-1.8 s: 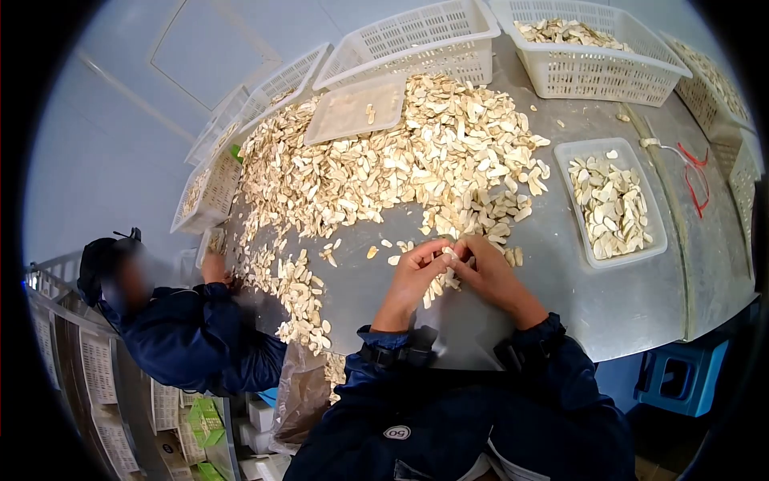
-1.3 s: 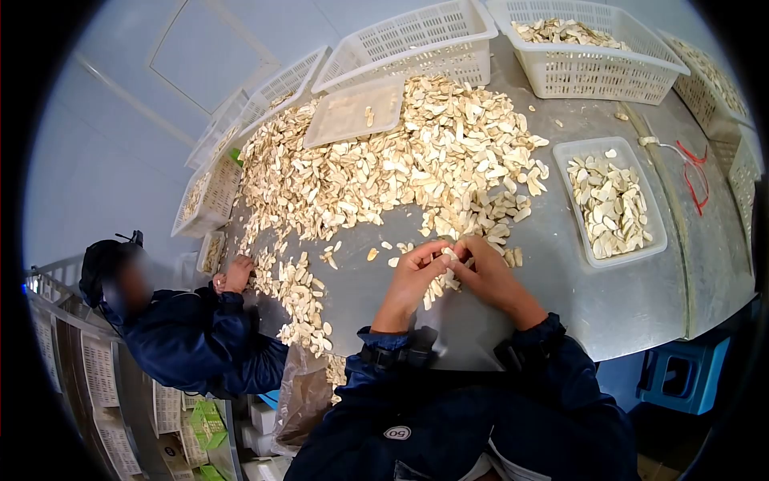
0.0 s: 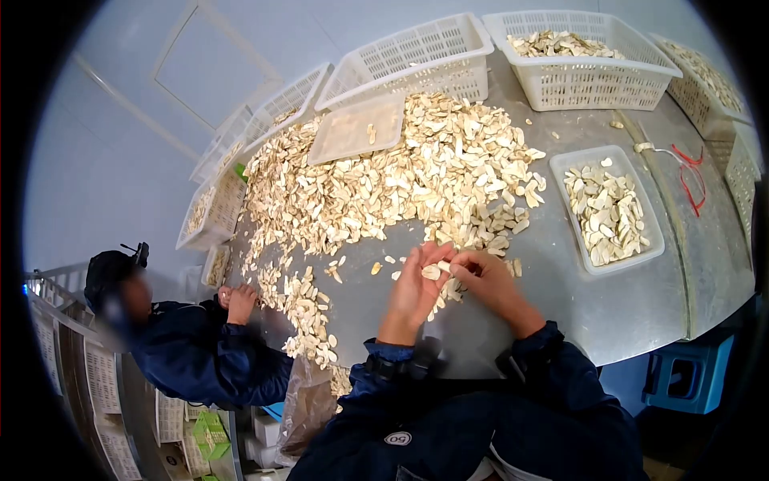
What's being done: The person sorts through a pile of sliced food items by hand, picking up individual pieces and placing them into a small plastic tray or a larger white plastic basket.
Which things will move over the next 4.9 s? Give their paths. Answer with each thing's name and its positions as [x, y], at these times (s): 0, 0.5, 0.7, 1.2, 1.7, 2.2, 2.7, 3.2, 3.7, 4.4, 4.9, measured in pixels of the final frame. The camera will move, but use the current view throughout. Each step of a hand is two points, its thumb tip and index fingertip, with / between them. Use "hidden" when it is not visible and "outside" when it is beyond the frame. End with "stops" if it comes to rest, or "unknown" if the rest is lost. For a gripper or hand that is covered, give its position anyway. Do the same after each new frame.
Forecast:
pale oval root slice: [443, 266] [453, 274] [543, 199] hidden hidden hidden hidden hidden hidden hidden hidden
small pale root slice: hidden hidden hidden [425, 272] [405, 282] [400, 275] [387, 270] hidden hidden hidden hidden
left hand: [414, 249]/[434, 244] [423, 248]/[441, 243] [400, 250]/[409, 243] [426, 269]/[424, 262] [399, 285]/[402, 277] [398, 283]/[398, 269] [397, 269]/[397, 266] [399, 276]/[396, 273] [417, 270]/[413, 267] [445, 269]/[449, 270] [449, 275]/[450, 280]
right hand: [455, 271]/[453, 269] [457, 281]/[463, 277] [524, 215]/[517, 223] [463, 281]/[468, 264] [462, 274]/[464, 269] [465, 258]/[463, 259] [467, 256]/[466, 258] [464, 260]/[461, 261] [464, 264]/[462, 265] [453, 276]/[458, 279] [455, 277]/[456, 274]

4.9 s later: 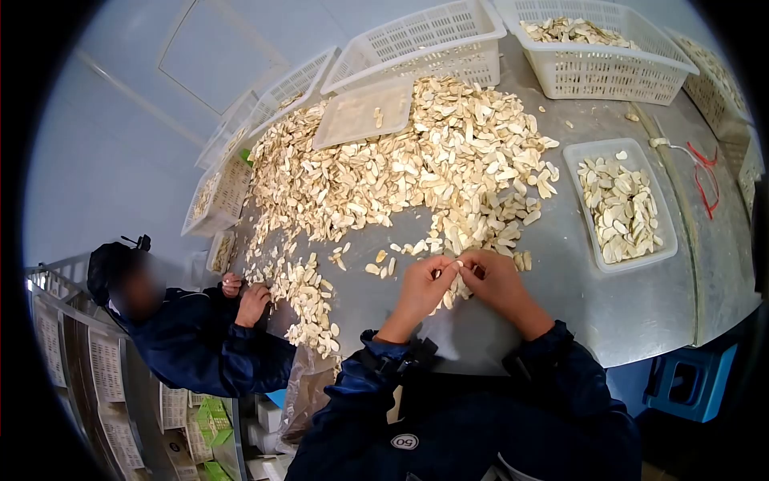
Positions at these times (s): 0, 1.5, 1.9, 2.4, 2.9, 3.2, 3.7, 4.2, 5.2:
long pale root slice: hidden [458, 237] [458, 237] [462, 256] hidden hidden hidden hidden hidden
left hand: [456, 267]/[457, 271] [456, 248]/[451, 256] [454, 251]/[457, 257] [402, 232]/[408, 234] [389, 232]/[393, 230] [388, 229]/[390, 231] [398, 231]/[405, 229] [409, 235]/[408, 252] [376, 229]/[382, 232]
right hand: [463, 269]/[464, 266] [484, 244]/[480, 246] [478, 250]/[476, 250] [465, 266]/[463, 274] [436, 130]/[438, 135] [450, 234]/[460, 227] [441, 237]/[435, 230] [423, 247]/[433, 254] [418, 244]/[418, 237]

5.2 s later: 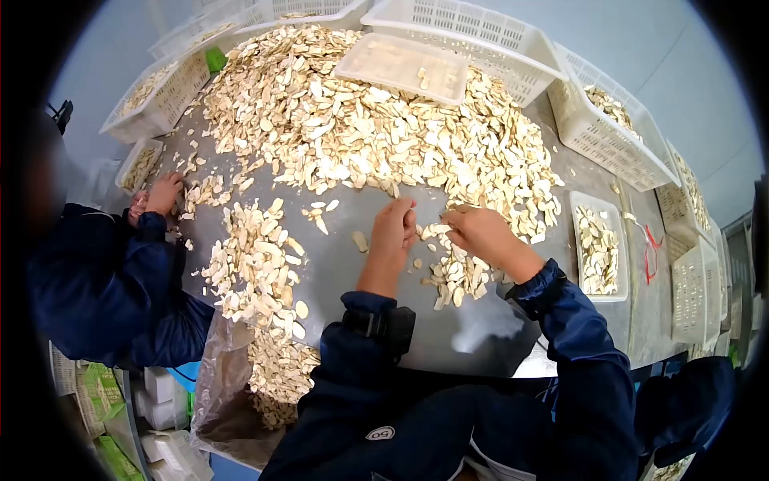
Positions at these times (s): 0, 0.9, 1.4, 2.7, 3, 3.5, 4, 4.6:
handful of pale root slices: hidden [449, 222] [435, 209] [408, 224] [417, 231] [420, 226] [417, 224] [393, 217]
left hand: [409, 199]/[413, 205] [442, 213]/[448, 218] [429, 203]/[430, 210] [412, 196]/[418, 206] [425, 202]/[432, 207] [429, 204]/[432, 208] [424, 204]/[428, 203] [396, 196]/[400, 193]
right hand: [450, 231]/[451, 224] [453, 218]/[450, 232] [442, 209]/[442, 226] [469, 248]/[478, 247] [464, 234]/[474, 233] [460, 236]/[465, 235] [458, 262]/[463, 255] [428, 290]/[423, 276]

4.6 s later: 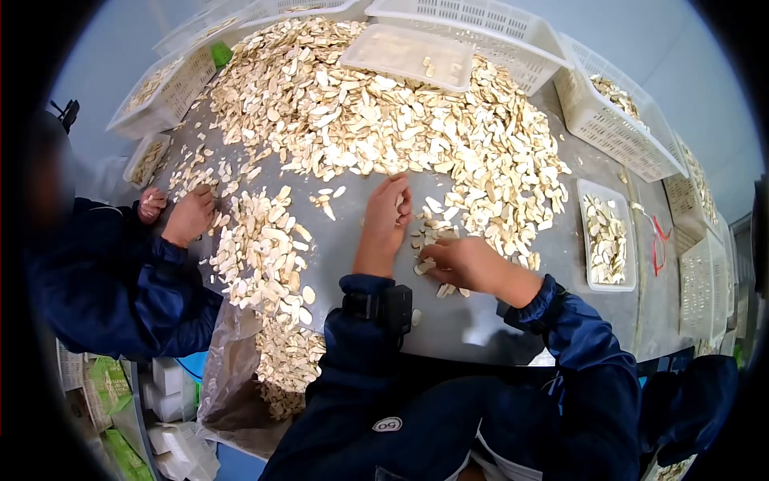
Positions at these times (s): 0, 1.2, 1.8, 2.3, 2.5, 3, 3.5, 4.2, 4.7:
right hand: [435, 274]/[429, 260] [445, 252]/[440, 241] [443, 258]/[443, 247] [462, 219]/[459, 220] [448, 238]/[449, 228] [468, 214]/[467, 209] [455, 225]/[451, 218] [469, 197]/[461, 200] [452, 202]/[450, 203]

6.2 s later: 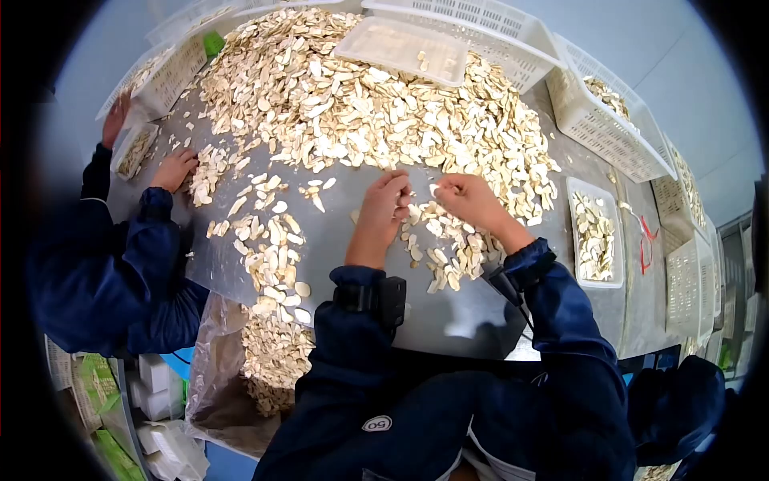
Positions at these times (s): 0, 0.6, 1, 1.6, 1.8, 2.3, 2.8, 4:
right hand: [436, 191]/[444, 200] [435, 209]/[436, 201] [466, 211]/[461, 213] [566, 201]/[564, 202] [505, 275]/[497, 274] [471, 124]/[455, 133] [465, 174]/[452, 181] [444, 214]/[449, 206]

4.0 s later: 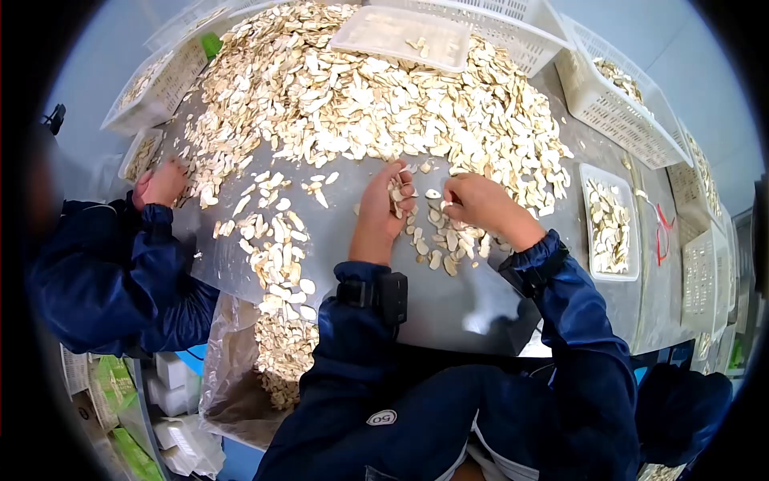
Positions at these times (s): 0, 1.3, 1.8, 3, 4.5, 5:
handful of pale root slices: [396, 195] [420, 206] [412, 202] [420, 209] hidden hidden
left hand: [396, 164]/[402, 164] [426, 177]/[429, 170] [415, 173]/[421, 167] [427, 176]/[436, 176] unknown
right hand: [449, 206]/[455, 198] [480, 241]/[476, 231] [471, 243]/[481, 239] [470, 211]/[469, 214] unknown

